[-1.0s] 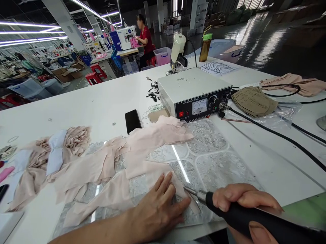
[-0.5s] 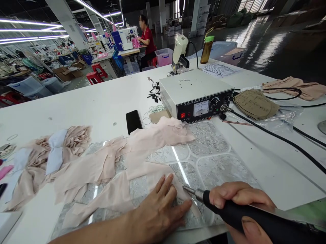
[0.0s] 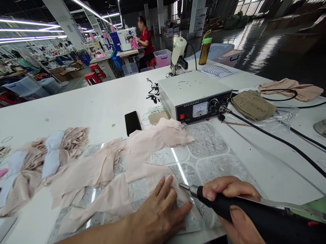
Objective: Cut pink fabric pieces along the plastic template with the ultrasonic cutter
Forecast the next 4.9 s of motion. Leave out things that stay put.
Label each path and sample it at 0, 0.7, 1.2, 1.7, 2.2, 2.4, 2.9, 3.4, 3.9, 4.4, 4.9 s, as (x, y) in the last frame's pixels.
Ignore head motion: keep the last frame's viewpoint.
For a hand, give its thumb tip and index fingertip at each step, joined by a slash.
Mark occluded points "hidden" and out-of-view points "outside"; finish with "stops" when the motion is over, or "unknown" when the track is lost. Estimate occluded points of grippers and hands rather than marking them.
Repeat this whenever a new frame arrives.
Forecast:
black handheld ultrasonic cutter: (247, 213) (234, 201) (236, 202) (242, 199) (246, 206) (252, 221) (259, 223) (252, 213) (244, 209) outside outside
pink fabric piece: (139, 189) (137, 190) (137, 189) (136, 189) (136, 190) (137, 190) (137, 188) (137, 188) (136, 188) (144, 195) (151, 195)
left hand: (185, 224)/(192, 203) (185, 226)/(191, 204) (184, 226)/(191, 204) (184, 227)/(191, 204) (184, 226)/(191, 204) (185, 226)/(189, 201) (181, 224)/(184, 195) (181, 225)/(184, 194) (182, 225)/(184, 195) (156, 180)/(169, 176) (161, 186)/(166, 181)
right hand: (230, 201)/(228, 201) (224, 193)/(221, 188) (221, 194)/(219, 192) (224, 191)/(223, 185) (233, 197)/(229, 190) (251, 214)/(243, 209) (241, 212)/(243, 208) (242, 206)/(235, 199) (225, 197)/(222, 195) outside/(253, 231) outside/(294, 232)

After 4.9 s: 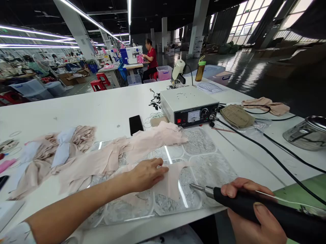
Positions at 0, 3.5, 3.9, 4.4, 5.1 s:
black handheld ultrasonic cutter: (257, 209) (245, 212) (245, 209) (243, 206) (250, 208)
left hand: (160, 176)/(164, 172) (183, 185)/(186, 185) stops
right hand: (255, 201)/(248, 190) (264, 217)/(252, 207) (258, 210)/(248, 205) (252, 203)/(245, 199) (254, 205)/(249, 201)

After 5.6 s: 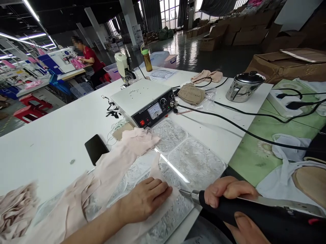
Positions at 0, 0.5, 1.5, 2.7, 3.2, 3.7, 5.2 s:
black handheld ultrasonic cutter: (250, 213) (233, 208) (220, 202) (232, 212) (218, 203) (216, 195) hidden
pink fabric piece: (145, 221) (143, 223) (142, 222) (149, 226) (148, 223) (147, 223) (154, 229)
left hand: (165, 196)/(174, 191) (165, 197)/(172, 190) (161, 195)/(169, 189) (163, 200)/(170, 192) (161, 199)/(167, 190) (160, 200)/(167, 190) (162, 209)/(167, 200)
right hand: (235, 208)/(230, 201) (226, 200)/(225, 197) (216, 194)/(210, 191) (213, 206)/(213, 204) (201, 199)/(206, 196) (199, 185)/(198, 185) unknown

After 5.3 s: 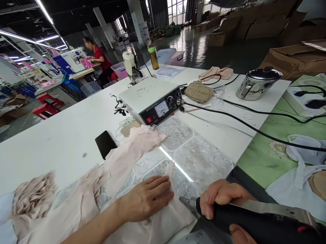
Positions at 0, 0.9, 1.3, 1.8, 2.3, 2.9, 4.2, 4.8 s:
black handheld ultrasonic cutter: (247, 220) (238, 196) (217, 181) (216, 179) (216, 180) (217, 175) (220, 179) (220, 178)
right hand: (230, 218)/(219, 207) (224, 192)/(222, 187) (208, 178)/(204, 170) (202, 173)/(200, 167) (208, 175)/(204, 168) (203, 169)/(201, 163) (208, 176)/(203, 168) (202, 173)/(200, 170)

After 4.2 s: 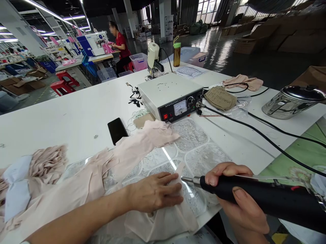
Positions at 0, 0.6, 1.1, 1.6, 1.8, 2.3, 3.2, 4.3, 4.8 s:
black handheld ultrasonic cutter: (251, 192) (251, 192) (266, 227) (278, 239) (264, 221) (242, 211) (248, 208) (244, 206) (245, 205)
right hand: (236, 186)/(229, 177) (228, 182)/(225, 178) (267, 222)/(250, 212) (268, 226)/(249, 217) (264, 218)/(250, 205) (247, 206)/(239, 196) (245, 204)/(235, 194) (241, 201)/(234, 191) (242, 200)/(233, 190)

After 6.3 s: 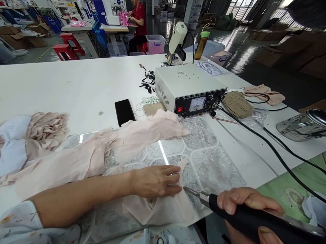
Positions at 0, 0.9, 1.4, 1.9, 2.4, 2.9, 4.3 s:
black handheld ultrasonic cutter: (252, 222) (273, 226) (264, 220) (259, 212) (258, 208) (283, 228) (280, 229)
pink fabric piece: (162, 203) (161, 202) (161, 202) (160, 202) (160, 202) (158, 203) (146, 196)
left hand: (176, 195)/(178, 189) (175, 194)/(181, 188) (175, 194)/(181, 188) (173, 195)/(180, 188) (174, 194)/(180, 188) (167, 198)/(176, 191) (154, 180)/(157, 184)
right hand: (272, 225)/(254, 212) (266, 220)/(254, 209) (252, 209)/(244, 203) (246, 202)/(242, 192) (244, 199)/(241, 195) (287, 223)/(280, 208) (206, 217)/(197, 202)

